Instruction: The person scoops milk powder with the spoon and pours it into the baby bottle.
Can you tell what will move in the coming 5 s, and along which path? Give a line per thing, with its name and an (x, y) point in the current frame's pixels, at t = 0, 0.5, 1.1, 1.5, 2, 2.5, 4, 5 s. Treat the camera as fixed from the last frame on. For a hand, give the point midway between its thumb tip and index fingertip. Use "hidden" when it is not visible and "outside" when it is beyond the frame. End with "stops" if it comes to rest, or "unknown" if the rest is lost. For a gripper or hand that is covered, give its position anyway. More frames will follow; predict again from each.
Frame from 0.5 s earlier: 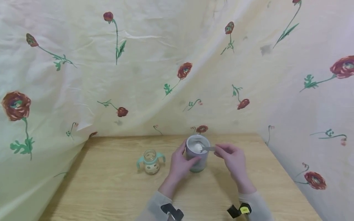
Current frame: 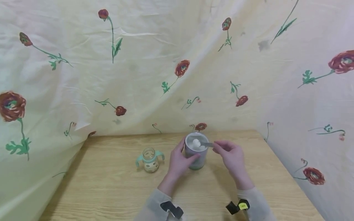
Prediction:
metal measuring spoon: (205, 144) (204, 143) (205, 143) (205, 142) (205, 142) (206, 142) (201, 138) (181, 139)
left hand: (200, 145) (199, 145) (199, 145) (199, 145) (199, 145) (199, 145) (176, 144) (151, 149)
right hand: (220, 144) (220, 143) (220, 142) (220, 143) (221, 143) (221, 143) (218, 140) (199, 141)

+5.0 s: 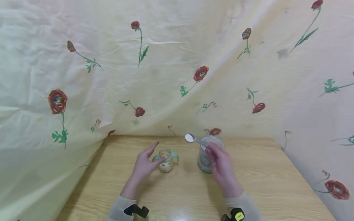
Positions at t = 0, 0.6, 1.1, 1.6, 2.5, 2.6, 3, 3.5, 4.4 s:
metal measuring spoon: (197, 141) (177, 145) (174, 148) (174, 150) (173, 153) stops
right hand: (216, 144) (195, 147) (191, 149) (190, 150) (185, 154) stops

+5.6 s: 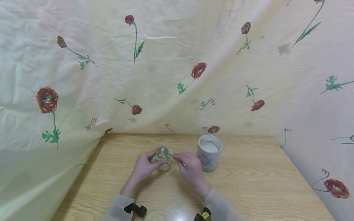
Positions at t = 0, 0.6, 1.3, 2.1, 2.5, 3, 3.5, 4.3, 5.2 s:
metal measuring spoon: (169, 154) (169, 155) (169, 154) (169, 152) (169, 153) (171, 151) (173, 149) (190, 137) (212, 136)
left hand: (169, 154) (169, 155) (169, 154) (169, 154) (169, 154) (168, 153) (167, 151) (173, 146) (192, 148)
right hand: (180, 157) (180, 157) (179, 157) (181, 155) (181, 155) (183, 152) (187, 149) (206, 139) (228, 137)

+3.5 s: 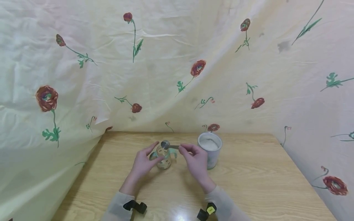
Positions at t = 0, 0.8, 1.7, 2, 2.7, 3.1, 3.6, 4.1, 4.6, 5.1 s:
metal measuring spoon: (173, 147) (190, 135) (211, 134) (212, 139) (213, 142) (210, 142) (208, 144) (205, 146) stops
left hand: (167, 149) (172, 144) (192, 146) (202, 147) (208, 147) stops
right hand: (186, 147) (205, 137) (227, 135) (227, 137) (222, 143) (219, 143) (216, 146) (212, 146) (211, 145) (212, 143)

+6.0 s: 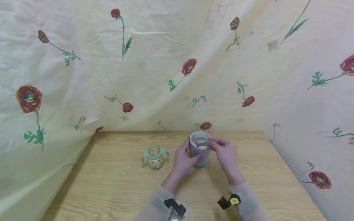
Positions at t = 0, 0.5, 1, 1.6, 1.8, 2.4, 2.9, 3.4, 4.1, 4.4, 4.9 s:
metal measuring spoon: (202, 144) (207, 145) (207, 144) (207, 143) (207, 142) (208, 142) (208, 142) (208, 141) (198, 135) (193, 134) (181, 136)
left hand: (204, 144) (203, 144) (204, 144) (204, 143) (204, 143) (204, 143) (204, 143) (201, 144) (171, 138) (160, 139) (157, 145)
right hand: (214, 140) (221, 143) (222, 145) (222, 144) (222, 144) (222, 144) (223, 143) (225, 142) (215, 137) (211, 136) (200, 138)

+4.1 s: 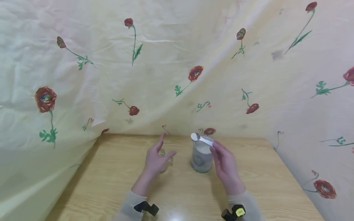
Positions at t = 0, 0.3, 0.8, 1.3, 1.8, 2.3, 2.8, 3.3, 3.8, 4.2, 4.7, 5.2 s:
metal measuring spoon: (203, 139) (198, 138) (187, 140) (171, 143) (167, 149) (167, 150) (167, 152) (166, 153) stops
left hand: (176, 142) (165, 142) (162, 148) (164, 154) stops
right hand: (220, 142) (216, 141) (205, 142) (188, 143) (182, 147) (181, 149) (180, 149) (178, 152) (178, 154) (177, 154) (177, 156) (176, 157)

